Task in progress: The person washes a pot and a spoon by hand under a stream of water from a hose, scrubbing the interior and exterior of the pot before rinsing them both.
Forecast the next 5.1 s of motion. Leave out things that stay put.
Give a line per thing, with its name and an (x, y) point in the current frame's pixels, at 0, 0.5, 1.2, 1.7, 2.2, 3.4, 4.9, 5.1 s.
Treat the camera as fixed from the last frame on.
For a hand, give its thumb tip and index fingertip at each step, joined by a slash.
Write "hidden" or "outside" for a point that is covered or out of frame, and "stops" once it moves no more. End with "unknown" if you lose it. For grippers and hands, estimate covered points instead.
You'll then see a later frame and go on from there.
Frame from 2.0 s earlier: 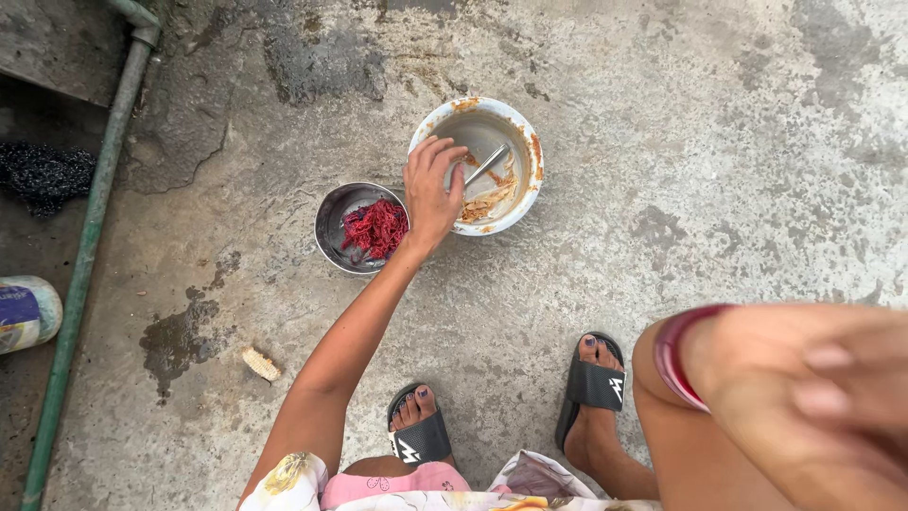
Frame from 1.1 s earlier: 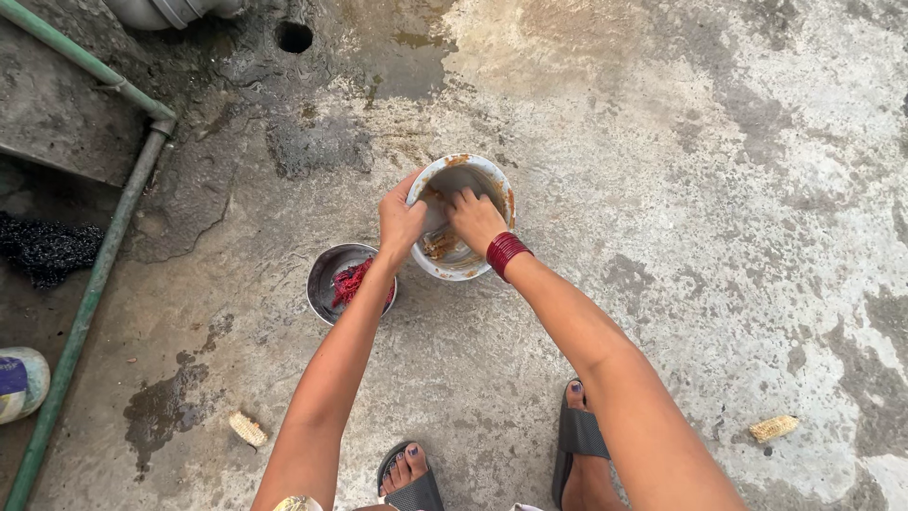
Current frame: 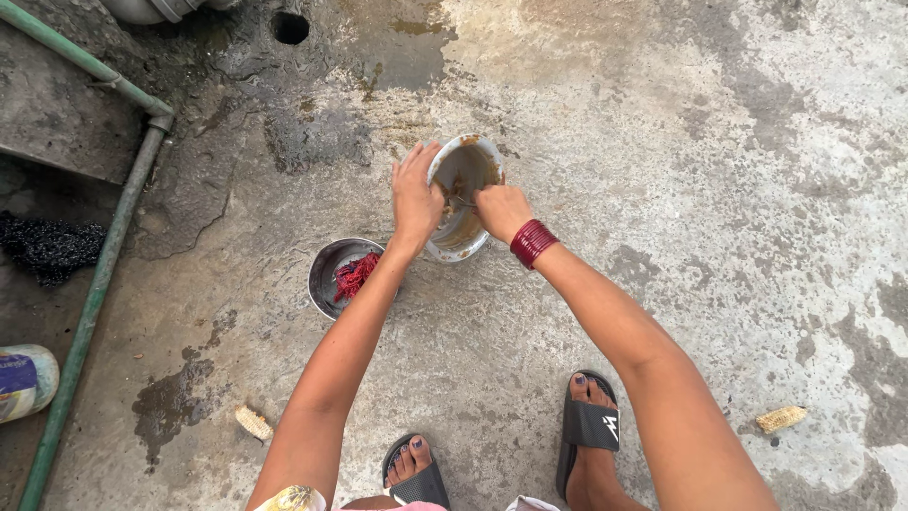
aluminium cooking pot: (461, 199) (457, 224) (463, 227) (459, 229) (464, 228) (454, 213) (466, 227) (466, 234)
metal spoon: (470, 202) (482, 206) (466, 238) (454, 260) hidden (512, 189) (462, 266) hidden
left hand: (428, 184)/(438, 146) (441, 212)/(459, 179) (449, 216)/(467, 182) (440, 218)/(455, 182) (451, 222)/(468, 188) (416, 191)/(430, 162) (454, 220)/(473, 189) (452, 227)/(471, 195)
right hand: (476, 210)/(485, 206) (498, 210)/(501, 207) (472, 249)/(486, 251) (450, 265)/(461, 263) (472, 247)/(479, 251) (514, 194)/(528, 193) (458, 273)/(470, 274) (493, 214)/(498, 216)

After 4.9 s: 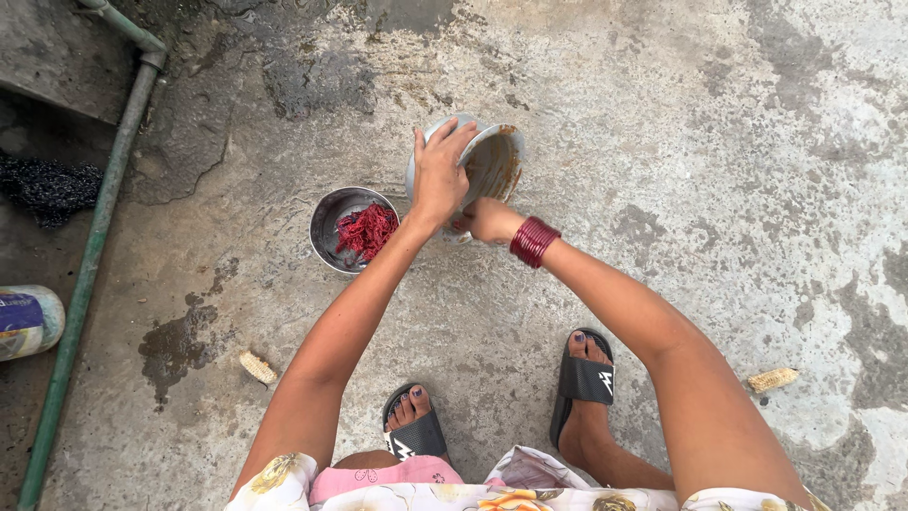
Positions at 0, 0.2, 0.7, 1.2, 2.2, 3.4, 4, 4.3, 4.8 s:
metal spoon: (461, 216) hidden hidden hidden (459, 202) (444, 204) (465, 170) (459, 178) (450, 190)
left hand: (454, 166)/(476, 132) (452, 173)/(473, 138) (447, 151)/(451, 126) (437, 159)/(452, 122) (436, 168)/(448, 128) (422, 185)/(415, 150) (425, 188)/(418, 155) stops
right hand: (456, 224)/(469, 225) (494, 163)/(499, 165) (456, 206)/(464, 214) (493, 172)/(498, 167) (456, 220)/(471, 223) (456, 200)/(459, 199) (477, 175)/(482, 171) stops

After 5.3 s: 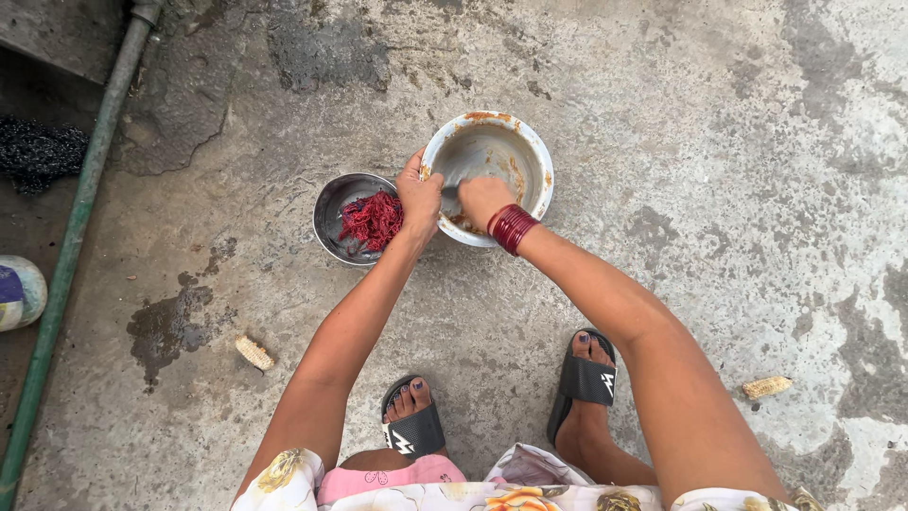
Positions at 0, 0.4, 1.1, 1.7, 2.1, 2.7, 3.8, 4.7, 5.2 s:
aluminium cooking pot: (487, 179) (487, 180) (495, 179) (492, 173) (498, 173) (497, 171) (502, 175) (505, 169) (507, 169)
metal spoon: (455, 192) (472, 167) (507, 115) (521, 105) (505, 97) (505, 103) (497, 99) (508, 103) (519, 103)
left hand: (441, 178)/(435, 143) (439, 181)/(433, 144) (441, 176)/(435, 146) (439, 176)/(432, 146) (443, 175)/(438, 143) (444, 172)/(440, 140) (448, 171)/(445, 139) (452, 164)/(449, 131) (452, 165)/(452, 130)
right hand: (470, 197)/(472, 194) (475, 164)/(476, 169) (507, 120)/(521, 126) (517, 105)/(521, 122) (503, 101)/(510, 117) (499, 103)/(507, 120) (498, 113)/(492, 113) (509, 104)/(522, 107) (519, 99)/(526, 108)

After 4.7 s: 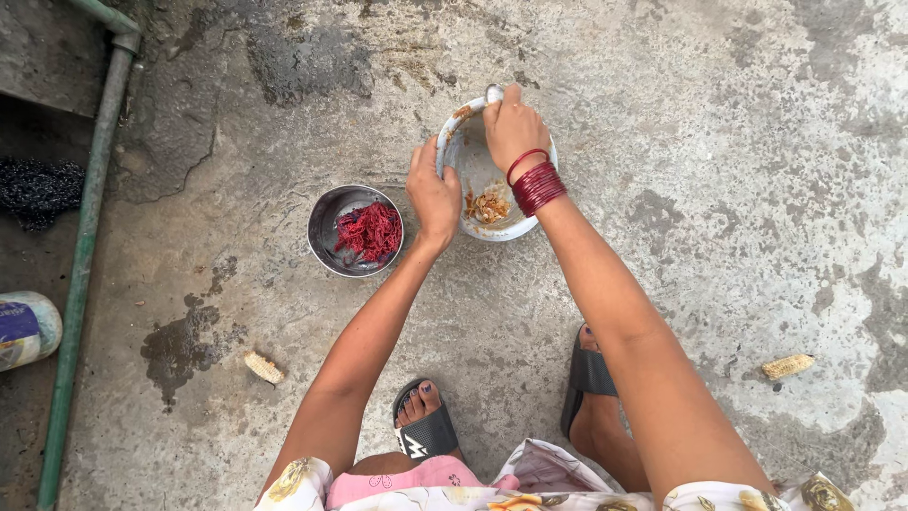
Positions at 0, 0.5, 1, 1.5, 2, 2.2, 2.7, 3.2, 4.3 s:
metal spoon: (495, 99) (506, 99) (471, 106) (479, 107) (456, 112) (473, 102) (475, 90) hidden (521, 81)
left hand: (443, 168)/(436, 136) (443, 168)/(438, 134) (446, 164)/(442, 129) (447, 163)/(442, 128) (445, 160)/(445, 121) (443, 164)/(444, 126) (447, 163)/(446, 125) (448, 163)/(449, 127) (459, 168)/(457, 130)
right hand: (496, 101)/(510, 102) (505, 95)/(514, 102) (469, 104)/(487, 114) (478, 107)/(492, 112) (458, 116)/(471, 114) (471, 104)/(487, 116) (475, 92)/(490, 98) (477, 98)/(488, 102) (521, 84)/(534, 91)

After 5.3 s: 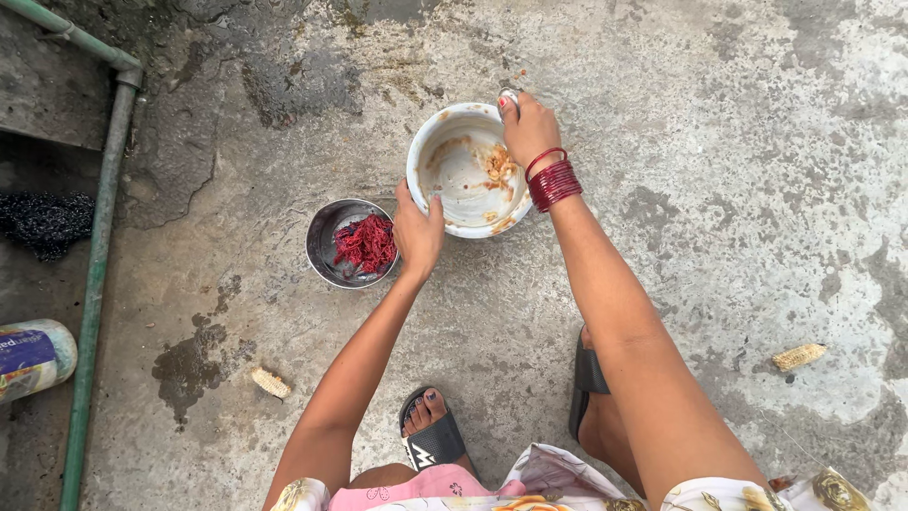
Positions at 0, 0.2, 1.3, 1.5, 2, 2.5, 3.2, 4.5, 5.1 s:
aluminium cooking pot: (472, 170) (476, 173) (474, 167) (483, 166) (497, 166) (504, 168) (507, 164) (483, 167) (501, 183)
metal spoon: (509, 99) (512, 103) (497, 109) (538, 106) (504, 97) (529, 85) (458, 132) hidden hidden
left hand: (432, 191)/(404, 173) (426, 168)/(405, 152) (453, 207)/(419, 197) (434, 172)/(406, 159) (451, 178)/(444, 151) (458, 180)/(448, 146) (459, 178)/(448, 145) (437, 172)/(424, 137) (476, 181)/(478, 148)
right hand: (503, 97)/(514, 107) (508, 104)/(518, 114) (494, 110)/(504, 117) (533, 102)/(542, 113) (494, 99)/(508, 108) (524, 85)/(535, 98) (459, 136)/(476, 138) (492, 175)/(498, 178) (508, 212)/(529, 204)

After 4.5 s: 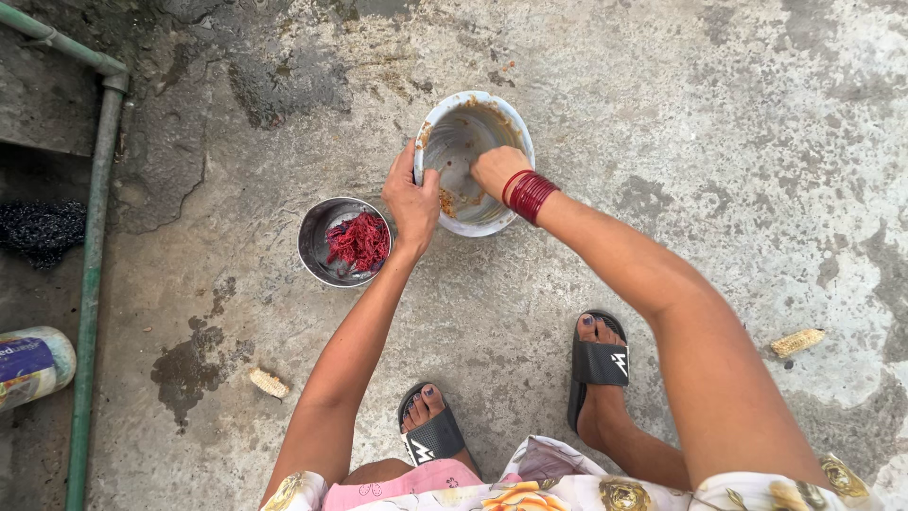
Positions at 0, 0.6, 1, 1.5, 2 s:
aluminium cooking pot: (475, 163) (494, 179) (475, 162) (344, 116) (292, 95)
metal spoon: hidden hidden (482, 174) (406, 109) (331, 87)
left hand: (429, 170)/(414, 135) (469, 178)/(470, 144) (430, 167)/(423, 135) (314, 155)/(288, 143) (282, 141)/(259, 149)
right hand: (485, 172)/(491, 175) (503, 208)/(523, 200) (482, 182)/(494, 178) (420, 120)/(411, 102) (347, 104)/(343, 71)

